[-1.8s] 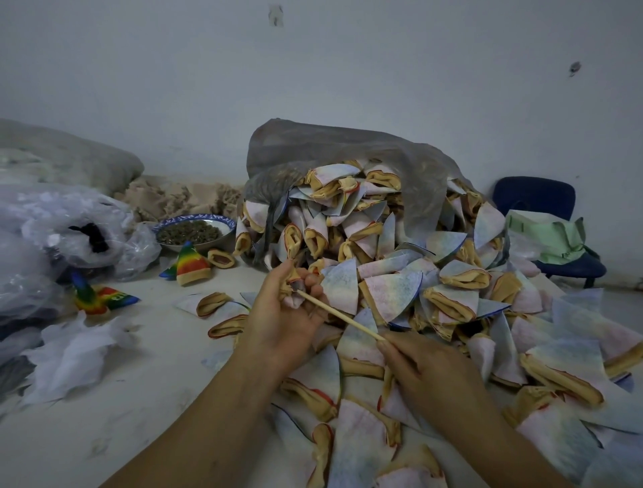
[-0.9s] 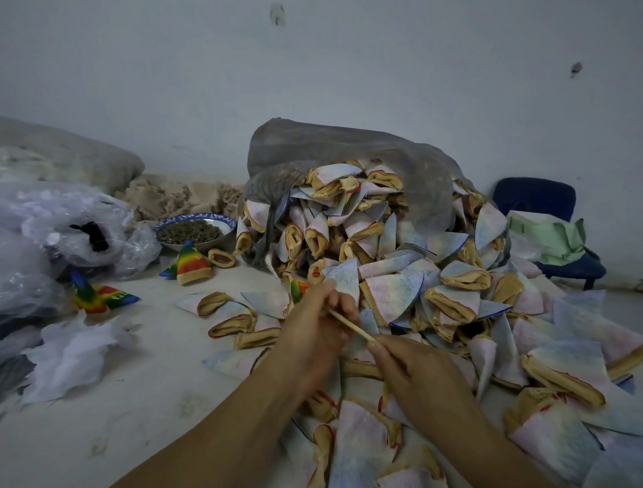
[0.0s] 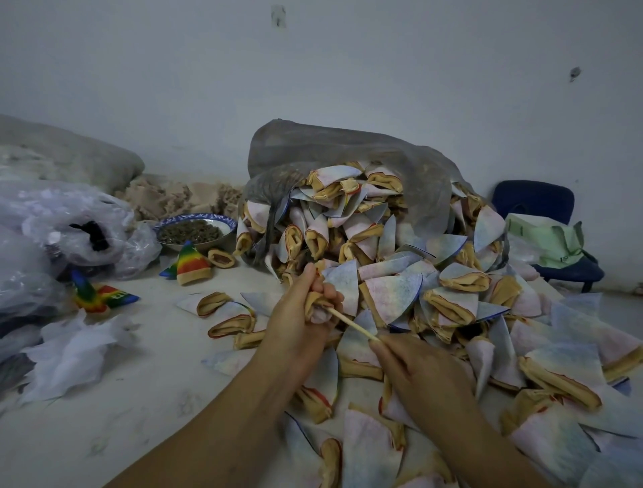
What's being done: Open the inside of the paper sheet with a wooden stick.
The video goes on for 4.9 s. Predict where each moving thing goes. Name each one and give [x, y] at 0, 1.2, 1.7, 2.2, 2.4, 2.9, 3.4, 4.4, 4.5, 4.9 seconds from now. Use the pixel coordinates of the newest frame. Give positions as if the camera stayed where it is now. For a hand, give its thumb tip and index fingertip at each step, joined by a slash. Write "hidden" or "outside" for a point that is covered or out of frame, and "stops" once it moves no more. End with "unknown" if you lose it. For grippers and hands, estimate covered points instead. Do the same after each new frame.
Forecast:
thin wooden stick: [362, 330] [365, 334] [367, 329] [371, 321] [376, 320] [376, 318] [368, 328] stops
rainbow cone-shaped sheet with tan rim: [316, 307] [324, 302] [324, 291] [333, 287] [337, 284] [334, 289] [326, 295] [323, 300] [324, 302] [319, 294]
left hand: [316, 265]/[321, 287] [341, 279]/[360, 279] [354, 282]/[371, 275] [320, 257]/[371, 277] [337, 268]/[371, 274] [330, 259]/[350, 261] [329, 266]/[340, 271] [334, 265]/[339, 291] [343, 276]/[338, 302] [341, 278]/[347, 308]
right hand: [375, 342]/[373, 354] [376, 347]/[372, 358] [380, 347]/[373, 357] [384, 339]/[377, 343] [391, 337]/[386, 350] [388, 335]/[385, 351] [387, 343]/[383, 359] [385, 338]/[383, 352] [383, 340]/[380, 350] [382, 345]/[371, 355]

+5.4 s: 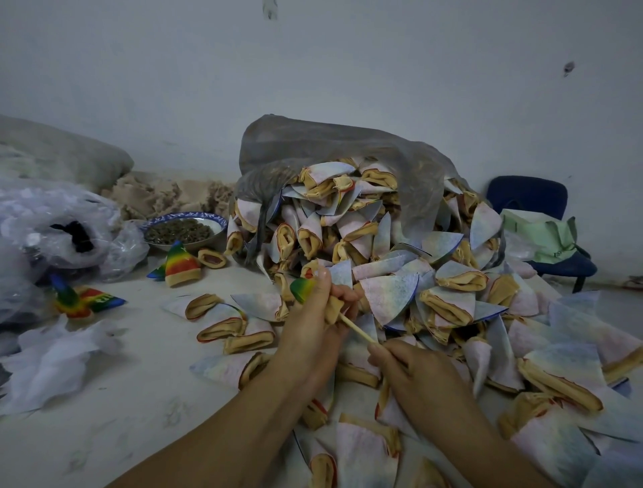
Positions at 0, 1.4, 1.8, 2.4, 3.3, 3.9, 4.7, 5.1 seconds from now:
thin wooden stick: [363, 333] [376, 327] [386, 320] [389, 325] [379, 332] [380, 331] [377, 329] [368, 340]
rainbow cone-shaped sheet with tan rim: [316, 298] [337, 304] [345, 298] [337, 306] [336, 314] [343, 315] [333, 310] [339, 319]
left hand: [328, 271]/[342, 294] [340, 279]/[372, 303] [342, 271]/[358, 267] [334, 270]/[352, 274] [332, 264]/[364, 285] [333, 269]/[355, 304] [339, 269]/[351, 289] [330, 268]/[346, 310]
right hand: [372, 345]/[370, 361] [386, 339]/[372, 349] [396, 332]/[385, 335] [398, 337]/[392, 335] [390, 342]/[381, 355] [394, 342]/[383, 355] [393, 342]/[391, 358] [371, 344]/[366, 371]

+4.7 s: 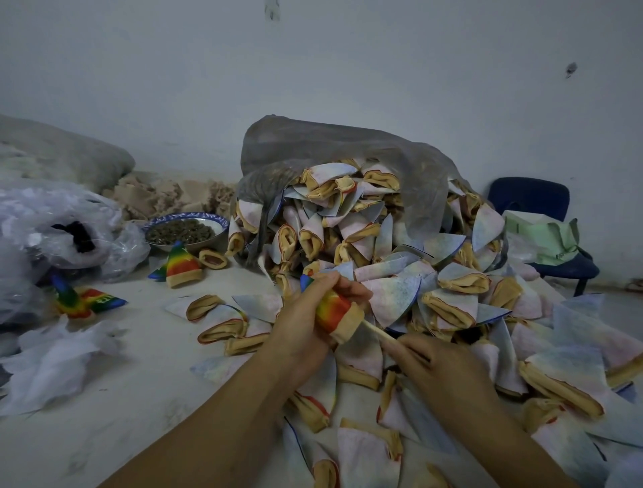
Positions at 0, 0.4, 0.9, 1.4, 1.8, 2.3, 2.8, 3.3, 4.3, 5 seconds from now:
thin wooden stick: [379, 331] [370, 342] [394, 324] [404, 318] [393, 319] [406, 311] [383, 328] [397, 321] [404, 314] [409, 310]
rainbow cone-shaped sheet with tan rim: [335, 312] [340, 321] [356, 300] [357, 301] [346, 296] [373, 285] [351, 300] [352, 298] [358, 297] [362, 283]
left hand: [341, 271]/[354, 291] [332, 269]/[348, 312] [361, 296]/[378, 300] [362, 299]/[382, 318] [346, 283]/[369, 287] [343, 272]/[376, 274] [359, 279]/[357, 273] [359, 292]/[373, 311] [341, 276]/[361, 293] [373, 298]/[375, 313]
right hand: [395, 345]/[393, 361] [373, 347]/[368, 373] [402, 336]/[397, 349] [405, 328]/[416, 347] [407, 331]/[405, 344] [419, 322]/[403, 349] [397, 335]/[383, 361] [408, 332]/[395, 337] [408, 320]/[407, 327] [416, 323]/[408, 328]

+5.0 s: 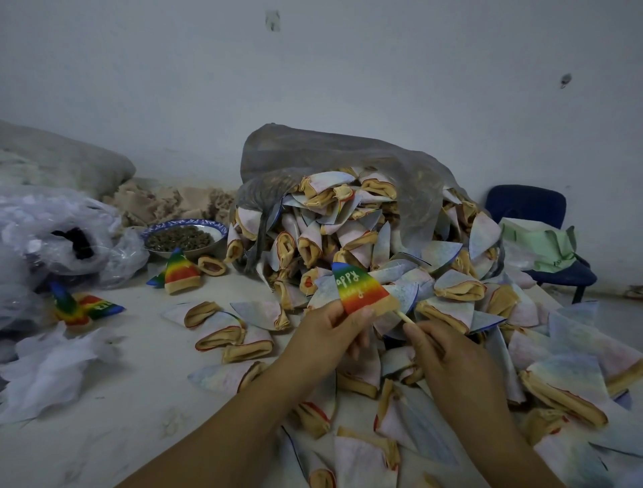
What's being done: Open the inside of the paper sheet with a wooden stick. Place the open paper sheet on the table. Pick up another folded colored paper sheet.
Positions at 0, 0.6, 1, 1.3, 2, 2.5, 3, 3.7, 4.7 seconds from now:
thin wooden stick: [406, 318] [389, 306] [389, 309] [386, 317] [406, 295] [419, 290] [427, 289] [445, 298] [428, 285]
rainbow cone-shaped sheet with tan rim: [360, 291] [171, 301] [143, 349] stops
rainbow cone-shaped sheet with tan rim: [325, 294] [325, 294] [345, 305] [378, 312] [395, 317] [395, 315] [392, 310] [398, 309] [372, 309]
left hand: [370, 306]/[372, 321] [328, 279]/[329, 264] [329, 295]/[328, 305] [357, 303]/[354, 316] [380, 318]/[392, 306] [373, 314]/[387, 318] [375, 311]/[386, 320] [378, 315]/[393, 316] [356, 288]/[367, 274]
right hand: [413, 332]/[405, 336] [413, 334]/[408, 344] [410, 336]/[405, 347] [388, 339]/[388, 315] [410, 328]/[395, 338] [412, 325]/[400, 338] [408, 320]/[399, 336] [417, 320]/[406, 324] [419, 315]/[381, 319]

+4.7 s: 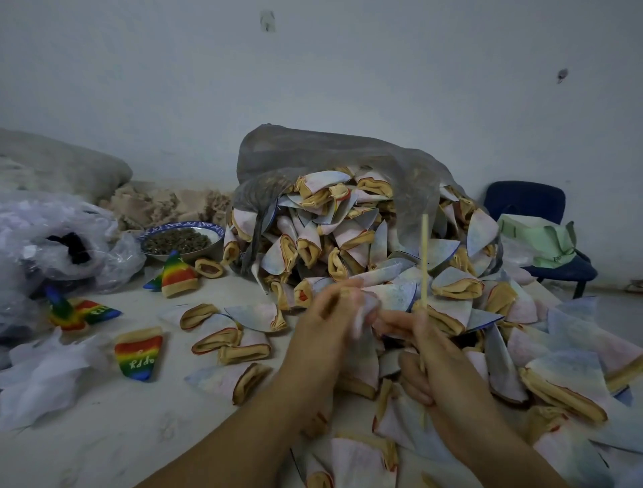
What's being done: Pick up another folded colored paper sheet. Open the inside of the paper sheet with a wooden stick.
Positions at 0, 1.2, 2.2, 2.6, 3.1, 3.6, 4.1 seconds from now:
thin wooden stick: [424, 284] [351, 335] [356, 331] [355, 333] [349, 331] [354, 340] [353, 340]
rainbow cone-shaped sheet with tan rim: [362, 311] [324, 306] [325, 301] [318, 306] [303, 301] [315, 300] [322, 307]
left hand: [352, 288]/[362, 274] [333, 280]/[334, 292] [332, 279]/[350, 282] [333, 282]/[341, 279] [310, 272]/[313, 277] [319, 275]/[327, 291] [339, 286]/[336, 313]
right hand: [415, 315]/[377, 319] [364, 351]/[358, 366] [370, 350]/[365, 355] [373, 353]/[365, 355] [376, 353]/[370, 357] [371, 357]/[363, 357] [362, 355]/[355, 369]

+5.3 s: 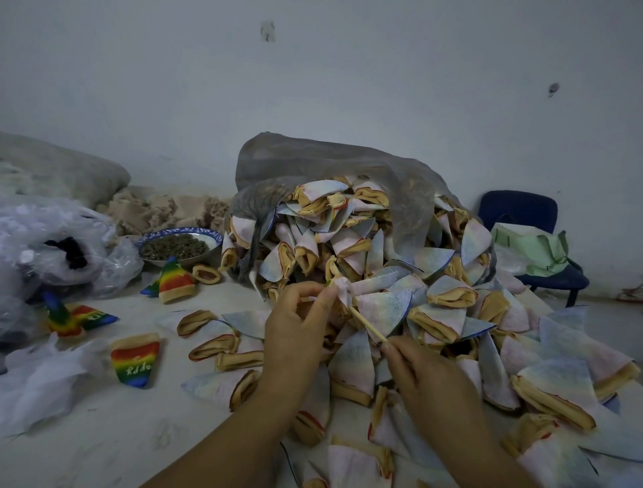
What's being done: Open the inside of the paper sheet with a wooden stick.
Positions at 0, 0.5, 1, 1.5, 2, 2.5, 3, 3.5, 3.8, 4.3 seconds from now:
thin wooden stick: [372, 329] [370, 335] [374, 334] [375, 335] [385, 324] [379, 326] [373, 327] [385, 319] [369, 332] [356, 343]
rainbow cone-shaped sheet with tan rim: [340, 300] [331, 311] [337, 309] [348, 305] [348, 295] [341, 283] [343, 282] [354, 278] [336, 302] [319, 326]
left hand: [338, 283]/[332, 287] [336, 286]/[333, 312] [338, 303]/[330, 313] [340, 316]/[344, 317] [347, 306]/[345, 286] [331, 291]/[329, 285] [342, 294]/[338, 298] [354, 301]/[351, 291] [333, 270]/[340, 263] [331, 291]/[343, 274]
right hand: [383, 346]/[375, 348] [399, 369]/[394, 347] [397, 372]/[398, 361] [397, 354]/[395, 357] [396, 339]/[396, 343] [386, 345]/[379, 338] [385, 349]/[375, 346] [394, 342]/[382, 345] [381, 348]/[369, 349] [373, 348]/[367, 352]

